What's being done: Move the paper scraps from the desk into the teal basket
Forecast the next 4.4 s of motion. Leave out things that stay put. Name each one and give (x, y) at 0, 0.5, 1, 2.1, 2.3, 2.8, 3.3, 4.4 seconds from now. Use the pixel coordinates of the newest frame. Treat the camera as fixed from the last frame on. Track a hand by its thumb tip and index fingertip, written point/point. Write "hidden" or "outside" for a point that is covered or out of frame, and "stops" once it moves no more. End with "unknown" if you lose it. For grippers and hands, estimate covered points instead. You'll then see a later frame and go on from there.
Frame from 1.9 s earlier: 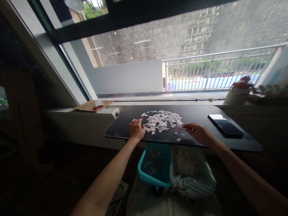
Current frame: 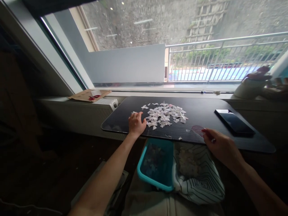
translucent pink protractor: (198, 130) (188, 129) (194, 132) stops
black smartphone: (234, 122) (234, 122) (228, 116) (176, 96) (163, 95) (160, 100) (162, 99) (158, 94)
left hand: (144, 119)/(143, 113) (143, 119)/(142, 113) (143, 117)/(142, 112) (167, 91)/(173, 92) (160, 92)/(169, 92) (151, 95)/(165, 95) (153, 93)/(169, 95) (149, 89)/(166, 92)
right hand: (206, 135)/(203, 130) (193, 131)/(190, 127) (228, 119)/(228, 116) (174, 94)/(178, 89) (160, 93)/(166, 87) (167, 96)/(169, 91) (171, 84)/(172, 83) (162, 110)/(155, 105)

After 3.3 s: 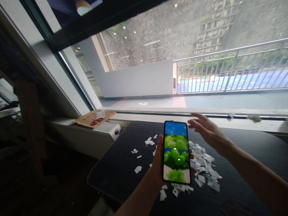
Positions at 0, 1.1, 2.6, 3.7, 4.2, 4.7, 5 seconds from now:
black smartphone: (177, 152) (171, 143) (172, 144) (183, 147) (256, 182) outside outside
left hand: (162, 135)/(188, 142) (156, 130)/(182, 136) (154, 130)/(184, 135) (166, 130)/(193, 140) (137, 145)/(141, 143) (131, 161)/(132, 155) (134, 163)/(134, 158)
right hand: (190, 121)/(189, 114) (179, 178)/(165, 167) (194, 177)/(184, 162) (202, 182)/(188, 170) unknown

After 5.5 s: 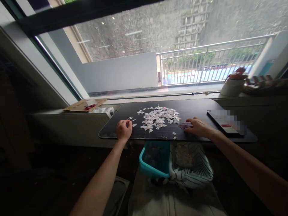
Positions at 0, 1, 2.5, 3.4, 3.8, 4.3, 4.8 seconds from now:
translucent pink protractor: (185, 127) (185, 136) (165, 138) (160, 128) (159, 128) (168, 128) (169, 130)
right hand: (185, 129)/(186, 122) (189, 133)/(184, 134) (169, 139)/(165, 138) (166, 127)/(161, 128) (164, 127)/(159, 128) (174, 128)/(171, 129) (174, 129)/(170, 130)

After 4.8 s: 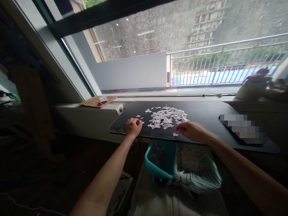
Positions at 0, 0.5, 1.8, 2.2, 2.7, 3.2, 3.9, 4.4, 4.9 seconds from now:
translucent pink protractor: (176, 130) (192, 135) (190, 126) (187, 126) (187, 127) (177, 127) (180, 127) (199, 125) (199, 125)
left hand: (140, 121)/(140, 122) (140, 121)/(140, 122) (140, 120)/(139, 122) (140, 120)/(139, 122) (140, 120)/(140, 122) (140, 121)/(140, 122) (155, 140)/(157, 138) (170, 130)/(174, 130) (172, 130)/(174, 131)
right hand: (182, 129)/(177, 131) (197, 134)/(192, 135) (196, 126)/(191, 127) (190, 126)/(186, 126) (190, 129)/(186, 128) (182, 129)/(178, 128) (183, 127)/(180, 124) (202, 124)/(200, 120) (202, 125)/(202, 120)

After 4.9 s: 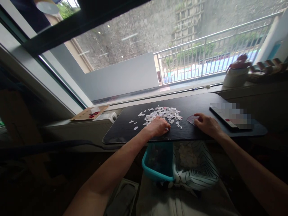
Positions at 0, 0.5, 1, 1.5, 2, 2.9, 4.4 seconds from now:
translucent pink protractor: (192, 120) (192, 120) (192, 120) (192, 120) (192, 120) (188, 117) (162, 128)
left hand: (167, 130)/(168, 131) (166, 129)/(166, 130) (164, 126)/(165, 128) (162, 126)/(165, 128) (160, 130)/(164, 130) (154, 137)/(154, 138) (143, 159)/(145, 160)
right hand: (195, 120)/(194, 115) (195, 120)/(194, 115) (195, 120)/(194, 115) (195, 120)/(194, 115) (195, 120)/(194, 115) (192, 120)/(190, 112) (166, 129)/(164, 130)

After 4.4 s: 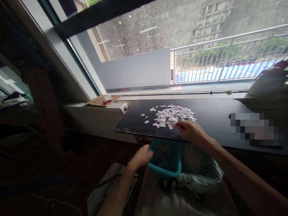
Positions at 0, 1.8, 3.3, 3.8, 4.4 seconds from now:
translucent pink protractor: (175, 126) (213, 140) hidden (201, 125) (202, 126)
teal plastic basket: (165, 157) (169, 162) (167, 163) stops
left hand: (150, 152)/(151, 154) (152, 157)/(153, 159) (146, 143)/(142, 139) (143, 119)/(144, 118) (144, 120)/(145, 118)
right hand: (179, 127)/(176, 128) (221, 145)/(215, 144) unknown

